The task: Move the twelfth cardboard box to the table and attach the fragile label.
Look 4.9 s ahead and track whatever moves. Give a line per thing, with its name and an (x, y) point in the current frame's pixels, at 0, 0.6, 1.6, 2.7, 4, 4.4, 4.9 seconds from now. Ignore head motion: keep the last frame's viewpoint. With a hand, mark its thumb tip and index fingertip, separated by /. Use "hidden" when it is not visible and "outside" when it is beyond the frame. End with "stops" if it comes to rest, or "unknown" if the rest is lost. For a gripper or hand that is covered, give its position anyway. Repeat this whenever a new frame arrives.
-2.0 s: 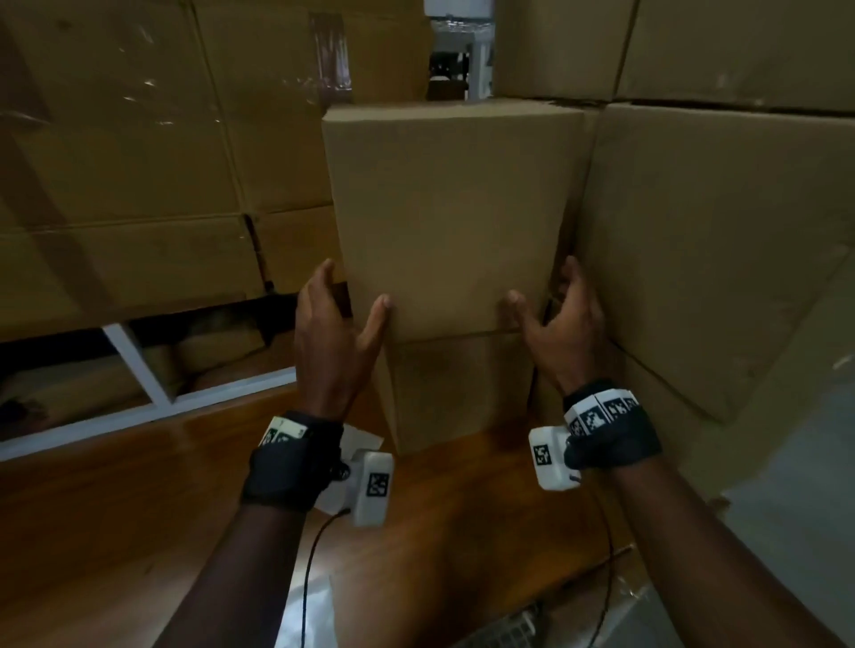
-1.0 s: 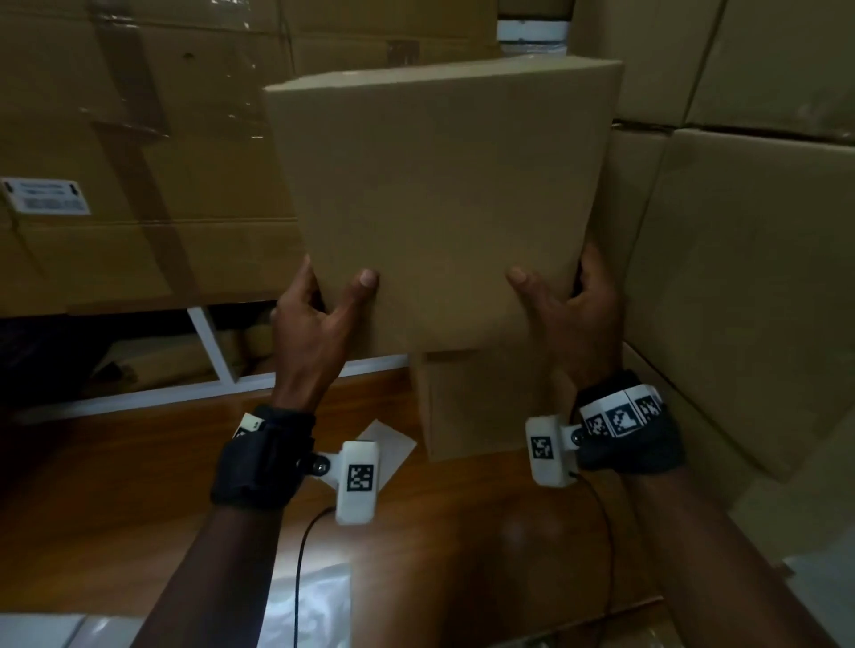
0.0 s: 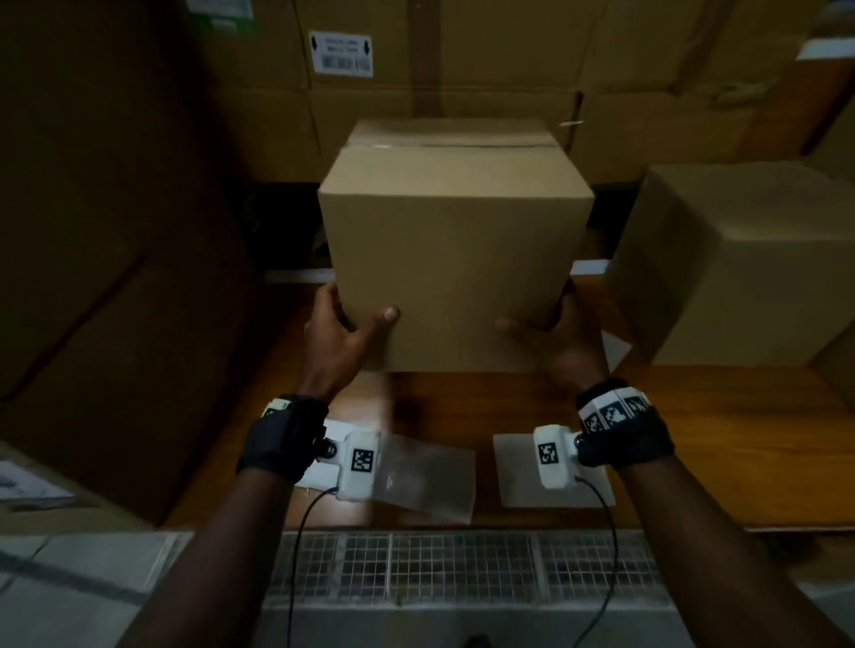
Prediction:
taped cardboard box: (456, 254) (431, 293) stops
folded strip of white-backed labels: (327, 454) (327, 454) (385, 454) (391, 448) (391, 455) (390, 449) (384, 450)
clear plastic sleeve: (425, 477) (425, 477) (484, 462) (496, 463) (514, 465) stops
left hand: (392, 310)/(353, 283) (371, 361)/(344, 337) (436, 473)/(398, 442) (450, 493)/(404, 438) (425, 485)/(402, 438) (431, 468)/(404, 443) (437, 467)/(411, 448)
right hand: (497, 318)/(541, 277) (473, 355)/(516, 334) (489, 477)/(500, 446) (528, 450)/(557, 428) (441, 456)/(440, 452) (441, 435)/(440, 423) (424, 435)/(422, 427)

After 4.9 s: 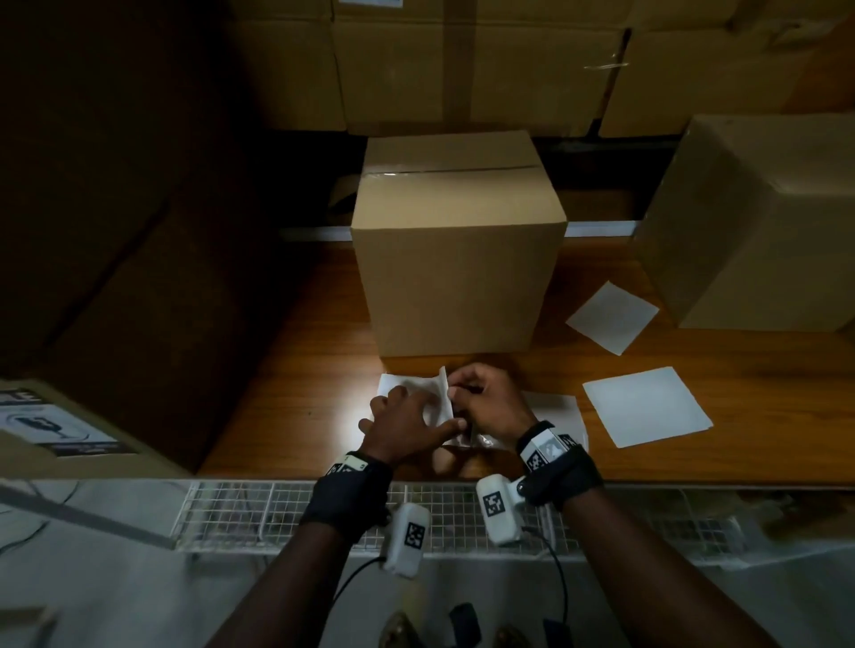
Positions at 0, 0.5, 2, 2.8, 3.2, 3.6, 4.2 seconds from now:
single fragile label: hidden (439, 418) (419, 417) (418, 420) (419, 419) (421, 425) (421, 431)
folded strip of white-backed labels: (417, 404) (415, 403) (338, 396) stops
left hand: (467, 421)/(437, 405) (407, 402)/(408, 413) (372, 408)/(369, 386) (381, 387)/(389, 383) (380, 392)/(383, 388) (388, 392)/(389, 380) (391, 382)/(390, 389)
right hand: (452, 391)/(450, 384) (439, 413)/(430, 391) (404, 395)/(398, 402) (401, 382)/(392, 382) (398, 381)/(386, 378) (401, 380)/(396, 380) (398, 389)/(390, 378)

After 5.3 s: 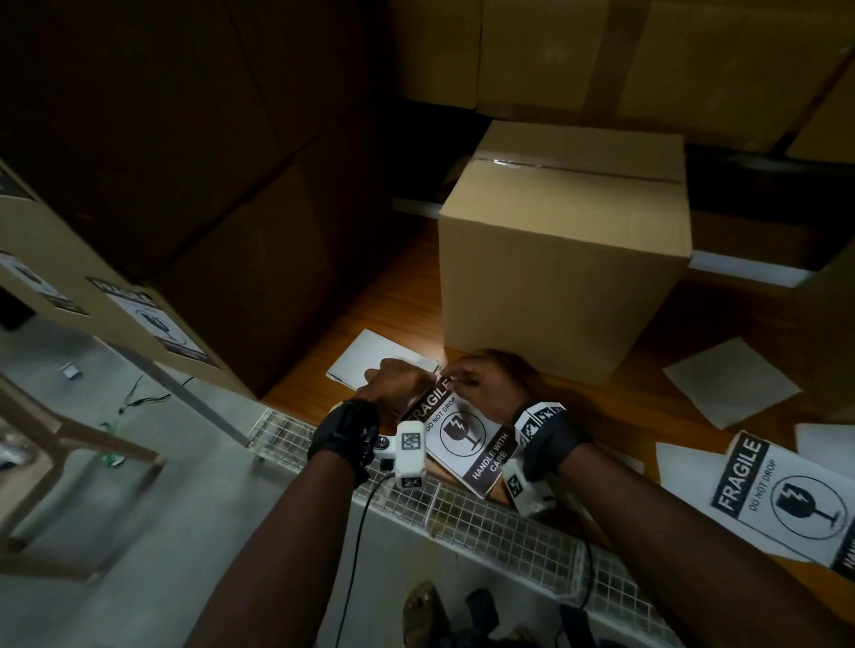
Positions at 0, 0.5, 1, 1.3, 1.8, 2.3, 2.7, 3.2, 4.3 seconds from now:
single fragile label: (458, 434) (461, 428) (493, 435) (559, 419) (585, 391) (608, 351) (607, 324) (608, 311) (606, 307)
folded strip of white-backed labels: (385, 373) (386, 374) (405, 386) (416, 397) (423, 396) stops
left hand: (433, 384)/(430, 383) (434, 379)/(428, 397) (433, 384)/(424, 397) (434, 385)/(424, 394) (525, 359)/(508, 334) (581, 297)/(588, 299) (586, 266)/(580, 265) (587, 258)/(568, 266) (583, 255)/(568, 266)
right hand: (449, 386)/(442, 378) (459, 381)/(455, 378) (511, 389)/(507, 372) (563, 371)/(559, 366) (623, 343)/(623, 331) (661, 309)/(667, 307) (666, 282)/(677, 278) (660, 270)/(668, 271) (660, 268)/(666, 272)

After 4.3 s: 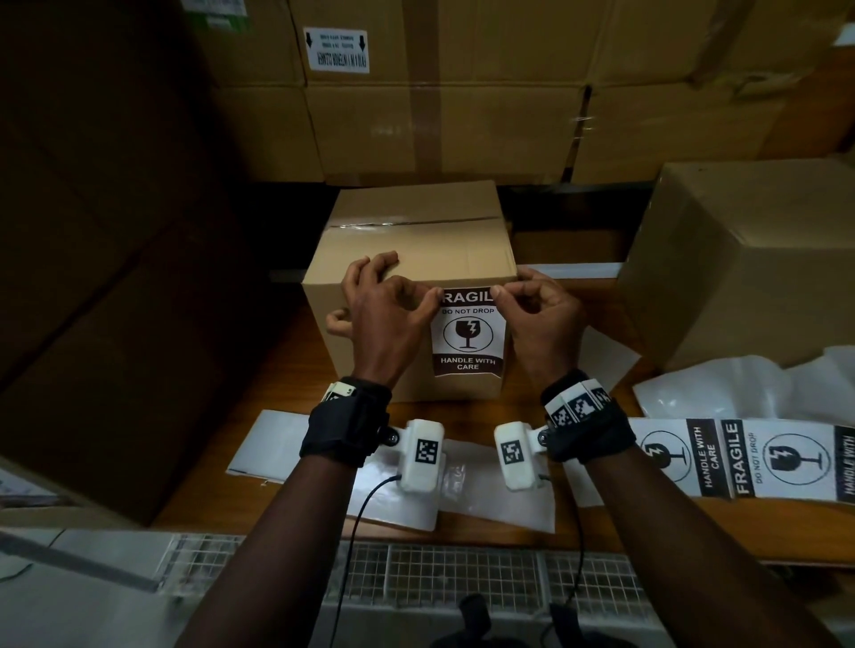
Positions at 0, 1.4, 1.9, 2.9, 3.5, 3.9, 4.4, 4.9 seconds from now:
left hand: (438, 292)/(427, 305) (455, 323)/(411, 268) (446, 286)/(411, 271) (442, 325)/(357, 265) (446, 324)/(327, 295) (455, 324)/(334, 297) (449, 354)/(350, 301) (446, 350)/(351, 298)
right hand: (500, 289)/(505, 292) (497, 304)/(508, 257) (480, 287)/(497, 258) (477, 312)/(520, 258) (492, 337)/(499, 299) (476, 328)/(493, 308) (475, 357)/(497, 316) (481, 353)/(496, 313)

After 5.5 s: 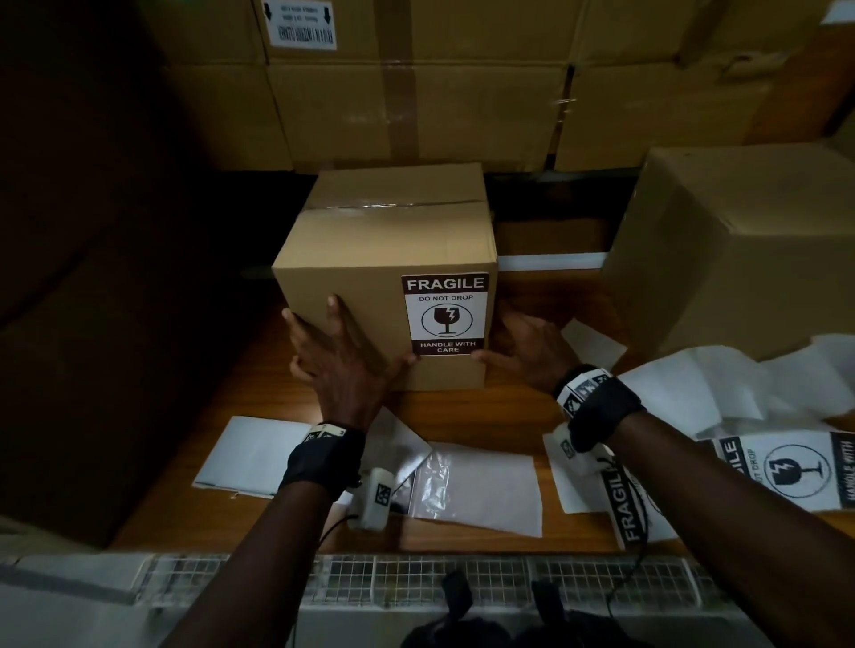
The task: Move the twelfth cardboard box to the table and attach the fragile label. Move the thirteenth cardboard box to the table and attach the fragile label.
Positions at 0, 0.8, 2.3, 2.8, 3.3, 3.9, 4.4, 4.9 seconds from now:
taped cardboard box: (390, 275) (390, 275) (271, 269) outside hidden hidden hidden hidden
single fragile label: (446, 315) (446, 315) (338, 299) (92, 66) hidden hidden hidden hidden
left hand: (418, 355)/(325, 298) (421, 340)/(331, 301) (191, 305)/(163, 276) outside unknown
right hand: (474, 356)/(485, 303) (497, 340)/(506, 294) (348, 316)/(361, 268) (163, 212)/outside unknown

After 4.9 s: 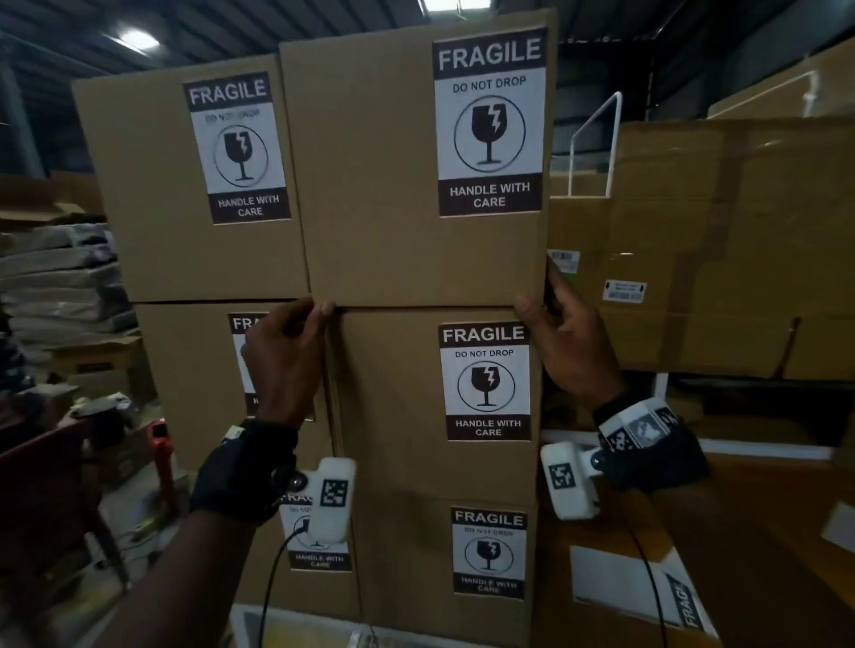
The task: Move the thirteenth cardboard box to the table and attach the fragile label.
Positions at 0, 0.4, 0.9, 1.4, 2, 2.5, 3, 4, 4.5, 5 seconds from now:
taped cardboard box: (419, 167) (425, 225) hidden hidden hidden hidden hidden hidden hidden hidden
plain cardboard box: hidden outside outside outside outside outside outside outside (814, 393) (694, 436)
single fragile label: (490, 127) (489, 186) hidden hidden hidden hidden hidden hidden hidden hidden
left hand: (324, 302)/(311, 294) (463, 430)/(440, 400) outside/(819, 647) outside outside outside outside outside (848, 399)/(790, 352) (711, 443)/(659, 405)
right hand: (522, 297)/(535, 252) (608, 409)/(616, 372) outside outside outside outside outside outside outside (813, 442)/(804, 427)

